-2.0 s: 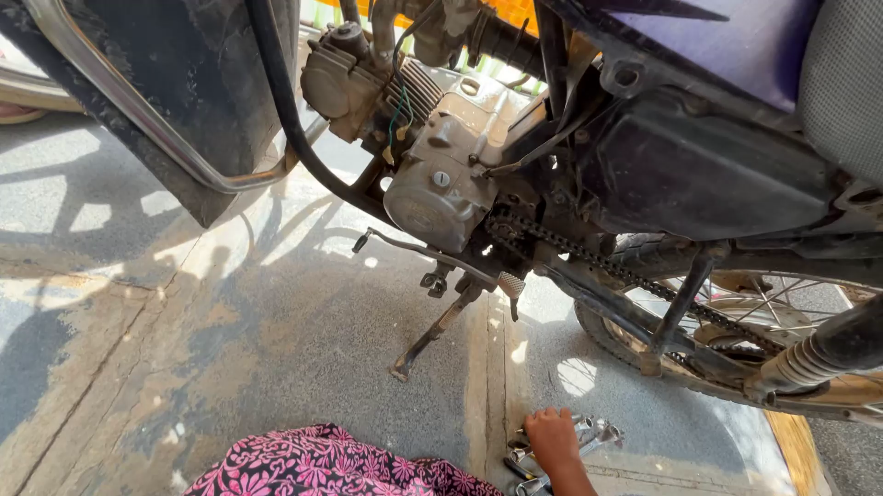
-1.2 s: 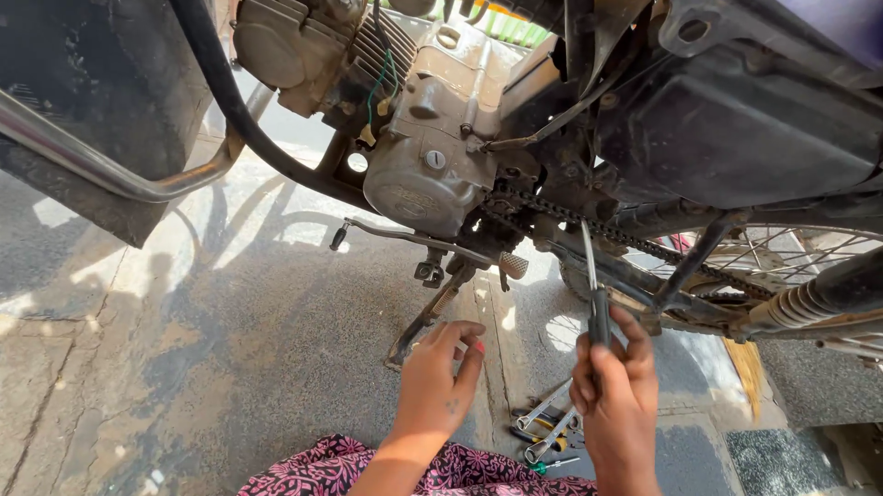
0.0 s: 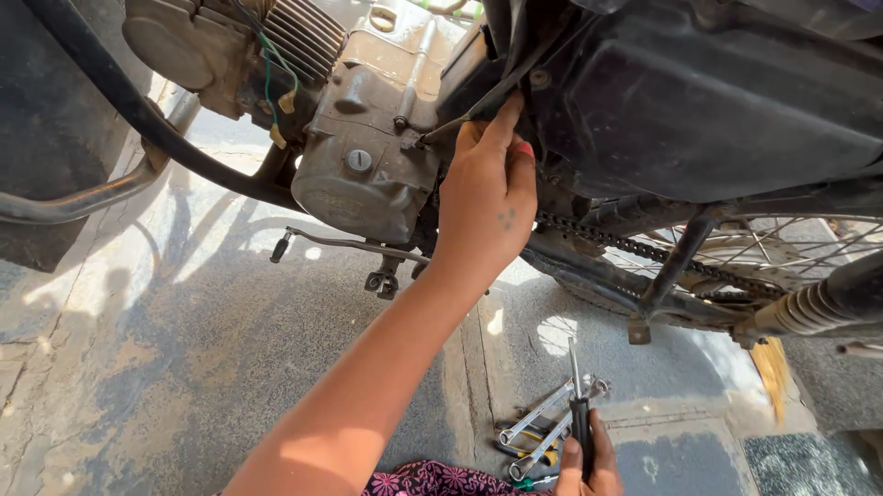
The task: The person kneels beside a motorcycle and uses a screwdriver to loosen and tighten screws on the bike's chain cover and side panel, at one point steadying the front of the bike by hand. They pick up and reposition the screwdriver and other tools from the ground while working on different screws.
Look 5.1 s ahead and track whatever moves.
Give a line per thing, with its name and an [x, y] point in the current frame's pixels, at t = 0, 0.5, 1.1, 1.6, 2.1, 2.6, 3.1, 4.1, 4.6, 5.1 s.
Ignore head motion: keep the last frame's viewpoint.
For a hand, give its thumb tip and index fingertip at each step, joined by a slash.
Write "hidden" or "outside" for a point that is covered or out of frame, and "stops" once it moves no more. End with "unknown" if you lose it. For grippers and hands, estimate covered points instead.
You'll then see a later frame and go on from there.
black-handled screwdriver: [579, 404] [564, 396] [581, 308] [573, 261] [569, 264] [560, 273] [563, 259] [609, 287] [585, 282] [578, 278]
left hand: [528, 150]/[517, 93] [512, 176]/[492, 108] [454, 360]/[456, 311] [424, 352]/[427, 317] [422, 348]/[424, 314] [423, 349]/[427, 314] [423, 349]/[427, 314] [433, 362]/[439, 330] stops
right hand: [582, 434]/[604, 412] [560, 431]/[579, 406] [594, 340]/[594, 307] [572, 288]/[572, 258] [565, 290]/[572, 261] [573, 271]/[550, 246] [552, 264]/[570, 236] [615, 298]/[629, 289] [572, 280]/[578, 279] [565, 283]/[568, 281]

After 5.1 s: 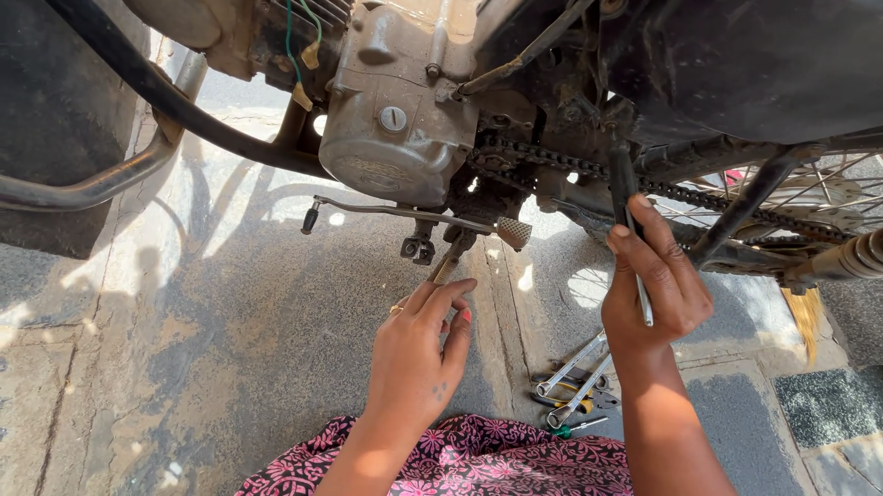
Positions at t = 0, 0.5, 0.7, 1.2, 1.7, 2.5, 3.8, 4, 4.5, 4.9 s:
black-handled screwdriver: [631, 223] [647, 227] [634, 228] [550, 299] [549, 316] [565, 317] [680, 318] [691, 315] [713, 322] [708, 322]
left hand: [463, 317]/[470, 286] [462, 318]/[469, 288] [464, 317]/[471, 286] [470, 319]/[472, 279] [518, 358]/[506, 333] [527, 370]/[517, 346] [514, 352]/[515, 324] [534, 302]/[532, 266] [676, 108]/[630, 88] [690, 56]/[643, 95]
right hand: [614, 230]/[619, 227] [643, 235]/[655, 224] [628, 231]/[626, 226] [559, 298]/[559, 286] [569, 303]/[558, 298] [551, 332]/[544, 314] [678, 334]/[664, 311] [687, 336]/[672, 313] [709, 339]/[693, 320] [705, 340]/[690, 320]

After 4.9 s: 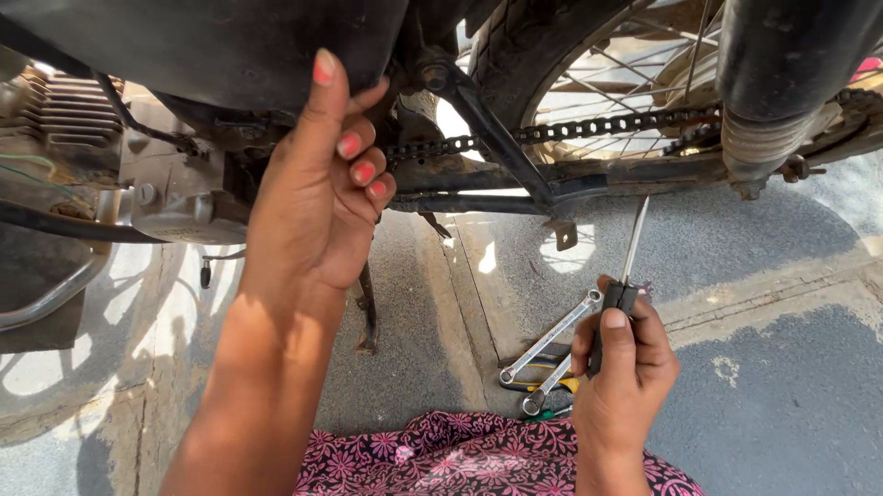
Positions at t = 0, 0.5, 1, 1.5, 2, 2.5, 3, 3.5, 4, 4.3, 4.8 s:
black-handled screwdriver: [622, 289] [617, 292] [652, 292] [653, 280] [632, 292] [498, 315] outside [8, 26] [193, 9] outside [154, 7]
left hand: [312, 67]/[388, 85] [407, 71]/outside [390, 82]/outside [361, 81]/outside [138, 66]/[88, 51] [251, 300]/[170, 238] [212, 315]/[201, 285] [186, 312]/[187, 286] stops
right hand: [614, 312]/[605, 289] [602, 308]/[591, 286] [629, 310]/[621, 288] [622, 305]/[615, 284] [613, 302]/[607, 284] [542, 312]/[555, 283] [442, 92]/[424, 44] [499, 22]/outside [589, 13]/outside outside [512, 3]/outside

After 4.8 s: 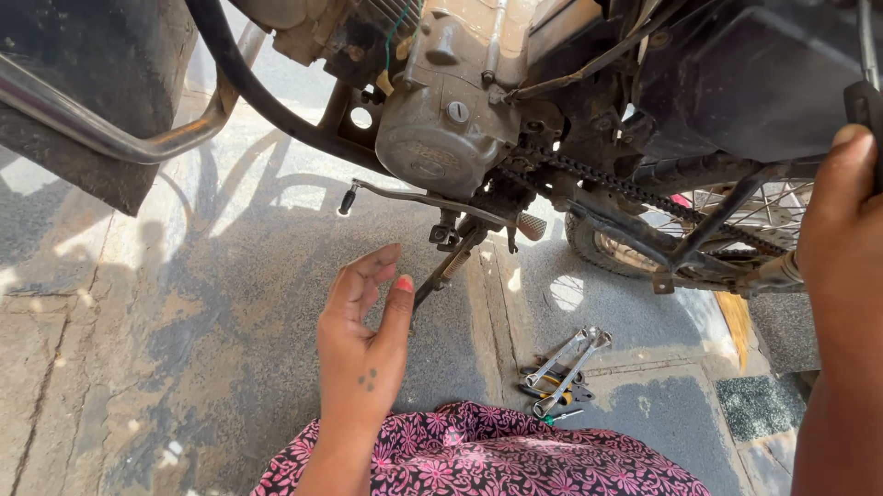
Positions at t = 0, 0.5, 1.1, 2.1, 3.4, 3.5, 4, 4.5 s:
black-handled screwdriver: [869, 94] [864, 254] [669, 419] [652, 428] stops
green-handled screwdriver: [556, 417] [556, 417] [556, 417] [569, 433] [602, 365] [616, 366] [820, 301] outside
left hand: [406, 282]/[396, 258] [369, 287]/[362, 266] [513, 361]/[513, 341] [530, 366]/[532, 346] [576, 357]/[573, 347] [580, 356]/[581, 345] [558, 334]/[558, 319] [537, 320]/[537, 307]
right hand: [846, 159]/[841, 155] [849, 275]/[835, 258] [668, 435]/[667, 414] [572, 431]/[574, 429] [601, 386]/[554, 391] [613, 387]/[558, 394] [740, 317]/[746, 285] outside

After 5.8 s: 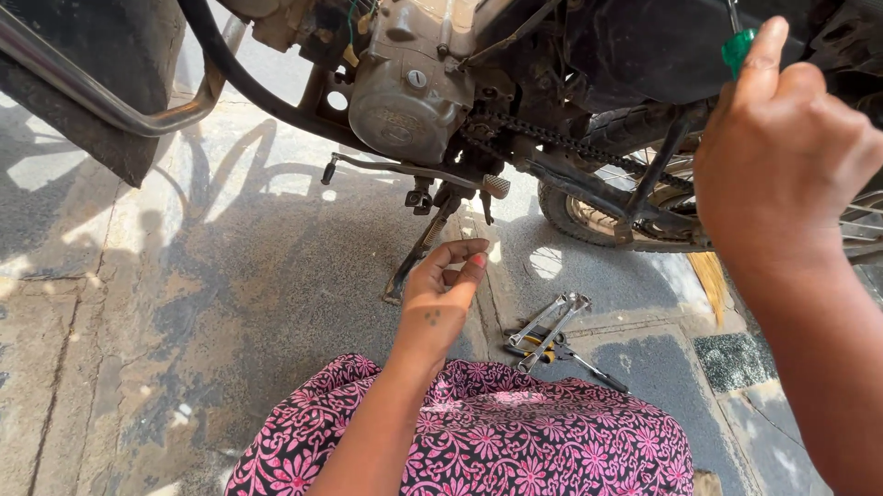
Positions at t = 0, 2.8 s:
green-handled screwdriver: [740, 44] [794, 94]
left hand: [485, 262]/[489, 252] [438, 237]/[440, 227]
right hand: [751, 109]/[786, 49] [801, 136]/[777, 140]

